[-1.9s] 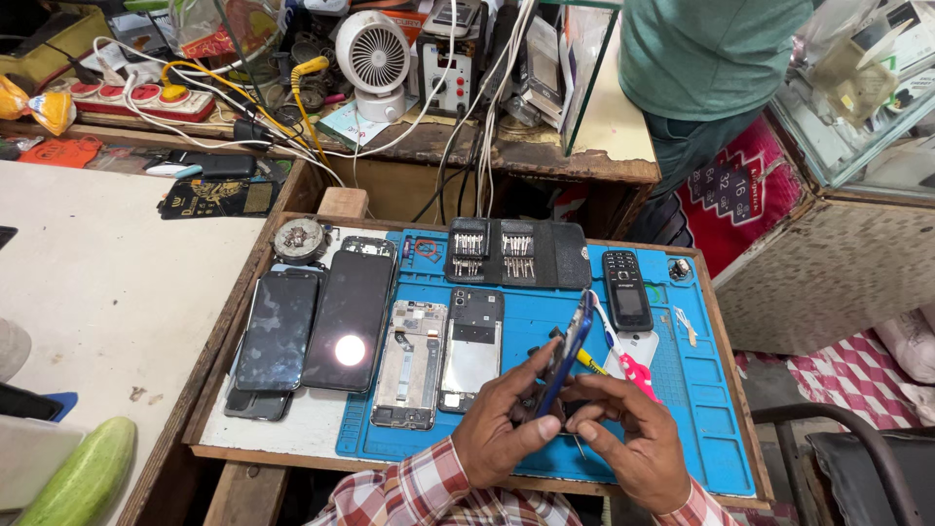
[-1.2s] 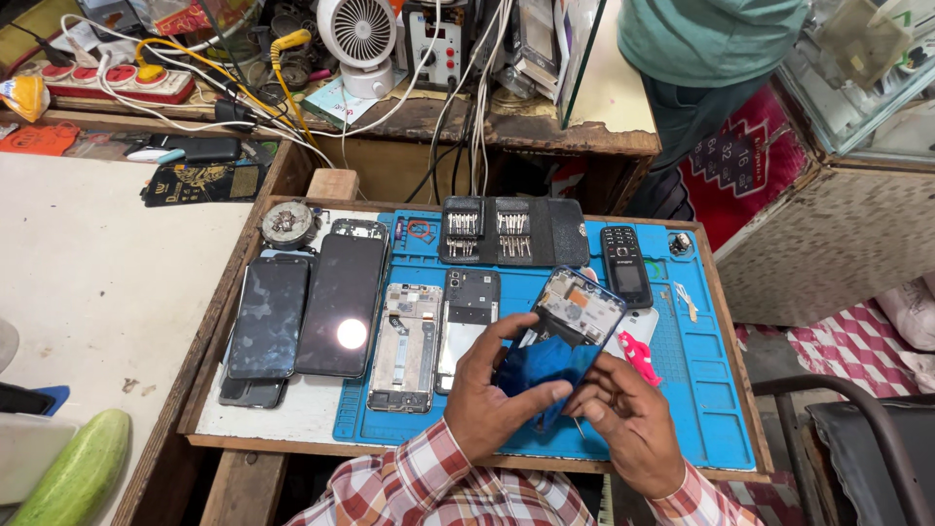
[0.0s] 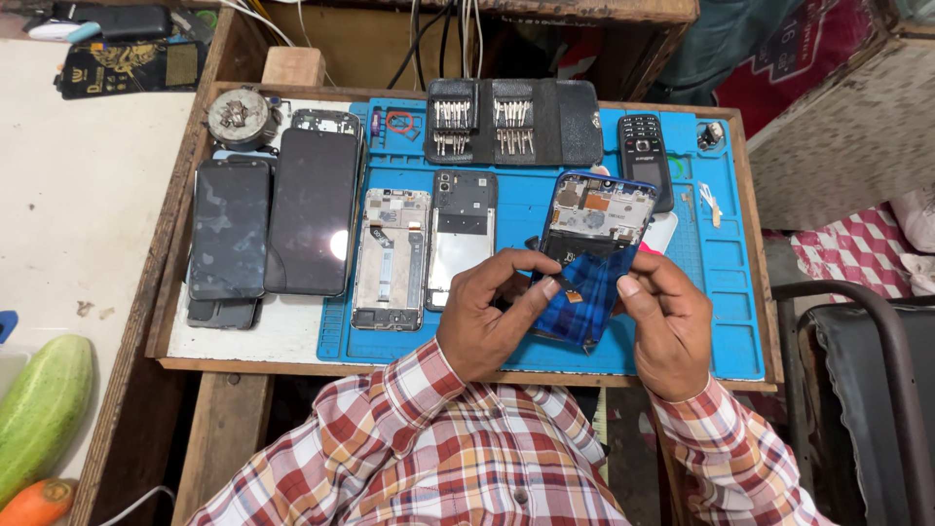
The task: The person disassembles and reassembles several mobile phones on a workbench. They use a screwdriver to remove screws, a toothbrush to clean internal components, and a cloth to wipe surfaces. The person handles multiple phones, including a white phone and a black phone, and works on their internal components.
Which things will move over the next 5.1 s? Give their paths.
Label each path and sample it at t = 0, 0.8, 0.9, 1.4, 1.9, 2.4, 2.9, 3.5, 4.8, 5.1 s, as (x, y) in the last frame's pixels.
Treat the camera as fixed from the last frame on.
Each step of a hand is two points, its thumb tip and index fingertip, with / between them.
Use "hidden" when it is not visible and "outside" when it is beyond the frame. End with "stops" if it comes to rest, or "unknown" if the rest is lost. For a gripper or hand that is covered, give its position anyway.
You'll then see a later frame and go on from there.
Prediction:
blue smartphone with open back: (589, 260) (560, 286) (558, 287) (556, 291) (556, 291) (554, 295) (554, 297) (561, 292) (599, 239) (576, 316)
left hand: (552, 287)/(553, 270) (542, 277)/(538, 257) (539, 272)/(533, 250) (544, 275)/(505, 194) (540, 274)/(519, 203) (541, 273)/(523, 211) (539, 271)/(521, 207) (548, 279)/(517, 202) (539, 274)/(545, 221) (531, 286)/(554, 251)
right hand: (628, 282)/(615, 259) (604, 302)/(593, 278) (603, 303)/(591, 279) (605, 305)/(590, 279) (606, 305)/(594, 280) (603, 304)/(594, 264) (601, 305)/(593, 265) (605, 299)/(597, 261) (608, 296)/(610, 251) (627, 311)/(612, 308)

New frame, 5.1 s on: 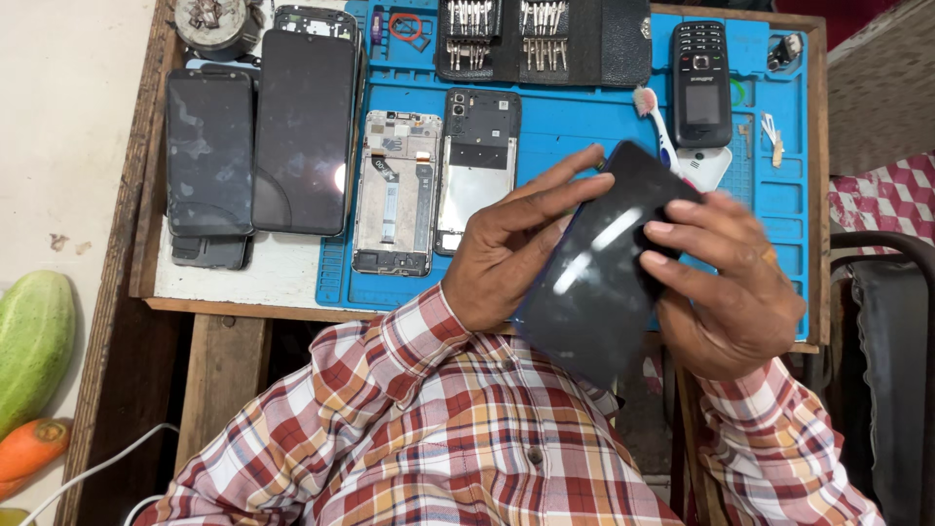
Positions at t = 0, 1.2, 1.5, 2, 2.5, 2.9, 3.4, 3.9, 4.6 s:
blue smartphone with open back: (611, 263) (611, 211) (632, 213) (643, 237) (611, 236) (608, 235) (604, 241) (599, 239) (594, 241)
left hand: (562, 226)/(593, 186) (560, 205)/(562, 138) (577, 233)/(591, 169) (561, 213)/(566, 158) (548, 238)/(535, 104) (578, 259)/(538, 107) (574, 279)/(553, 106) (564, 278)/(587, 149) (557, 286)/(588, 152)
right hand: (667, 260)/(654, 257) (662, 232)/(678, 195) (667, 225)/(681, 179) (644, 255)/(687, 234) (607, 274)/(658, 248) (602, 276)/(651, 248) (596, 280)/(646, 248) (586, 286)/(637, 249) (578, 292)/(629, 249)

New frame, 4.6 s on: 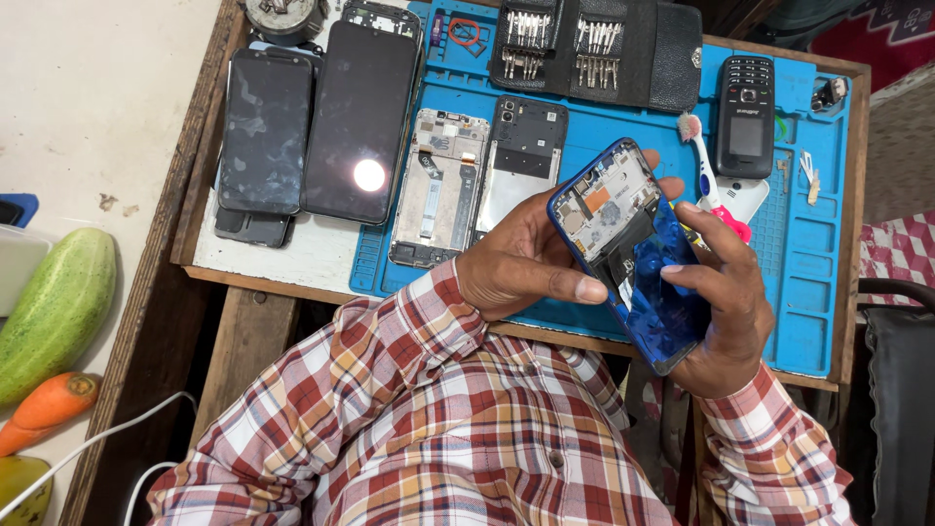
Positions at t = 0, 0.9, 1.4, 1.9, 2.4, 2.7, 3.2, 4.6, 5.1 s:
blue smartphone with open back: (631, 256) (625, 235) (870, 160) (814, 225) (782, 220) stops
pink and blue toothbrush: (709, 188) (709, 188) (709, 188) (709, 188) (695, 191) (760, 181) (751, 273) (687, 263) (777, 286)
white keypad phone: (602, 273) (602, 273) (602, 273) (602, 273) (602, 273) (613, 257) (546, 101) (443, 179) (443, 179)
yellow and black screwdriver: (663, 204) (663, 204) (663, 204) (663, 204) (663, 204) (663, 204) (663, 204) (641, 229) (616, 220)
green and black screwdriver: hidden hidden (598, 239) (598, 239) (598, 239) (598, 239) (598, 239) (620, 234) (607, 262)
left hand: (597, 297)/(638, 167) (609, 270)/(616, 140) (608, 232)/(614, 172) (511, 326)/(489, 181) (609, 282)/(624, 216) (594, 297)/(615, 224) (560, 136)/(555, 55) (551, 301)/(562, 222) (588, 324)/(607, 233)
right hand: (610, 305)/(670, 267) (625, 296)/(666, 261) (895, 226)/(925, 189) (837, 269)/(869, 241) (688, 262)/(725, 242) (778, 233)/(792, 230) (809, 319)/(823, 317) (614, 276)/(609, 270) (692, 270)/(707, 243)

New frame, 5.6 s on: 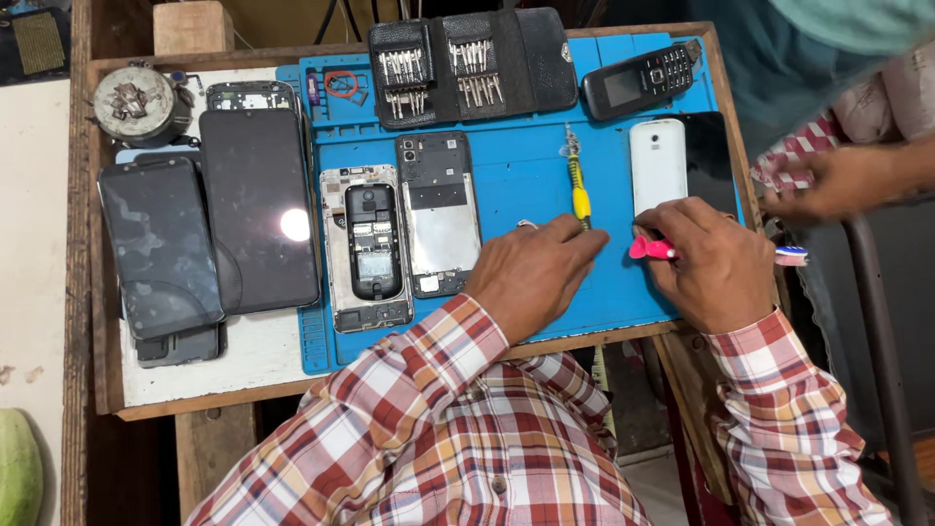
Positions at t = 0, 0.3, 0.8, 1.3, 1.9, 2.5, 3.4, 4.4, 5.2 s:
pink and blue toothbrush: (716, 253) (722, 260) (739, 270) (580, 275) (519, 245) stops
white keypad phone: (374, 241) (374, 241) (374, 241) (371, 230) (366, 215) (465, 265) (450, 282) (482, 288) (518, 316)
white Nokia back cover: (659, 172) (659, 172) (659, 172) (659, 172) (627, 178) (523, 261) (458, 290) (437, 305) (478, 331)
yellow and black screwdriver: (580, 197) (613, 200) (623, 204) stops
green and black screwdriver: (583, 226) (596, 201) (601, 196) (590, 205) stops
left hand: (587, 266)/(597, 240) (606, 267)/(626, 235) (613, 277)/(626, 243) (436, 212)/(423, 157) (394, 234)/(363, 145) (440, 245)/(431, 199) (463, 269)/(443, 203) (463, 274)/(465, 217) (492, 301)/(525, 277)
right hand: (646, 249)/(642, 224) (652, 246)/(652, 226) (674, 255)/(701, 217) (491, 357)/(514, 320) (650, 234)/(653, 215) (582, 303)/(577, 286) (539, 318)/(536, 322) (497, 354)/(528, 285) (547, 334)/(555, 297)

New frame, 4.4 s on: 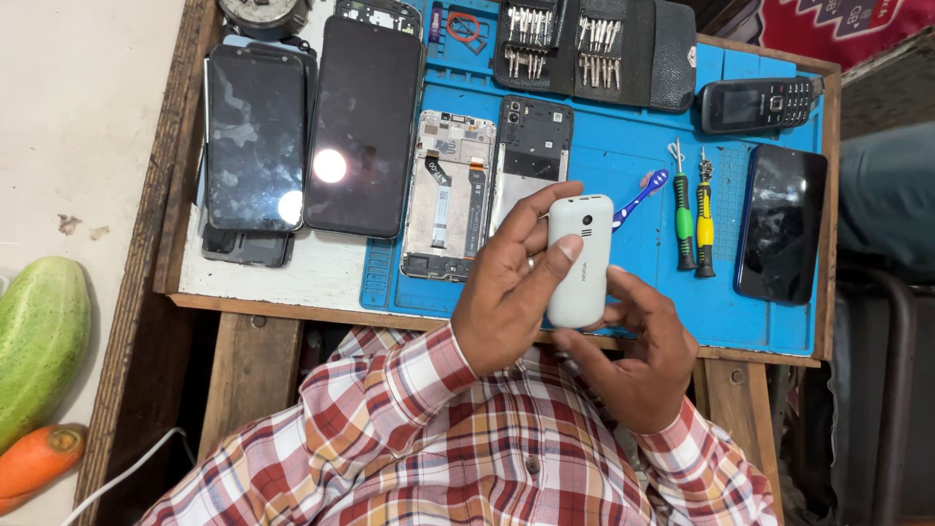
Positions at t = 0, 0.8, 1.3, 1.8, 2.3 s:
white keypad phone: (579, 262) (607, 298) (665, 308) (645, 258) (688, 339)
white Nokia back cover: (579, 262) (612, 299) (679, 304) (663, 257) (694, 349)
left hand: (574, 241)/(579, 185) (603, 275)/(632, 260) (632, 344)/(630, 314) (609, 303)/(614, 274) (619, 340)/(649, 314)
right hand: (562, 331)/(615, 270) (620, 324)/(633, 290) (725, 303)/(696, 284) (623, 315)/(627, 283) (697, 361)/(696, 251)

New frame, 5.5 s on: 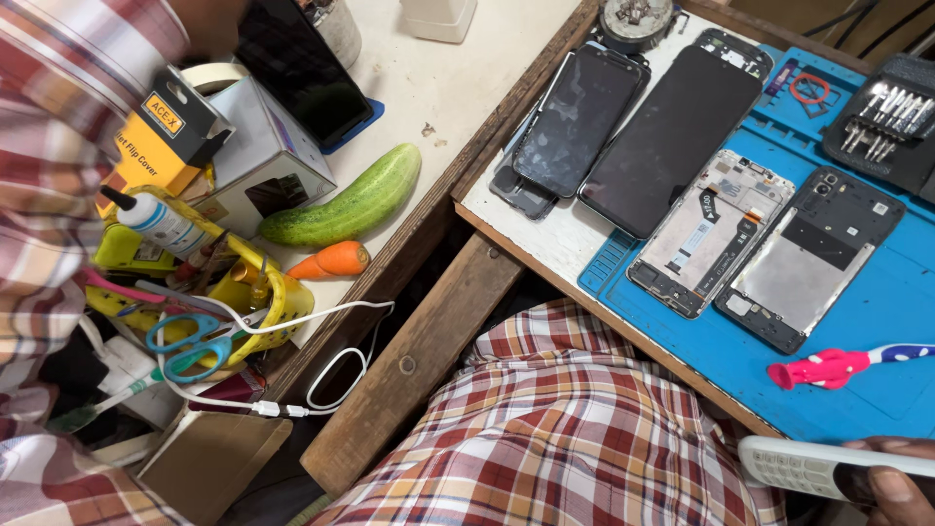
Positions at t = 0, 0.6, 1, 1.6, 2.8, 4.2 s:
white keypad phone: (833, 473) (892, 462) (911, 472) outside (933, 469) outside
white Nokia back cover: hidden hidden hidden hidden (927, 456) outside
left hand: (563, 74)/outside outside (863, 479)/(917, 456) (878, 409)/(929, 421) (872, 500)/outside (872, 481)/(897, 460)
right hand: (882, 470)/(888, 463) outside/(934, 433) outside/(926, 419) outside outside outside

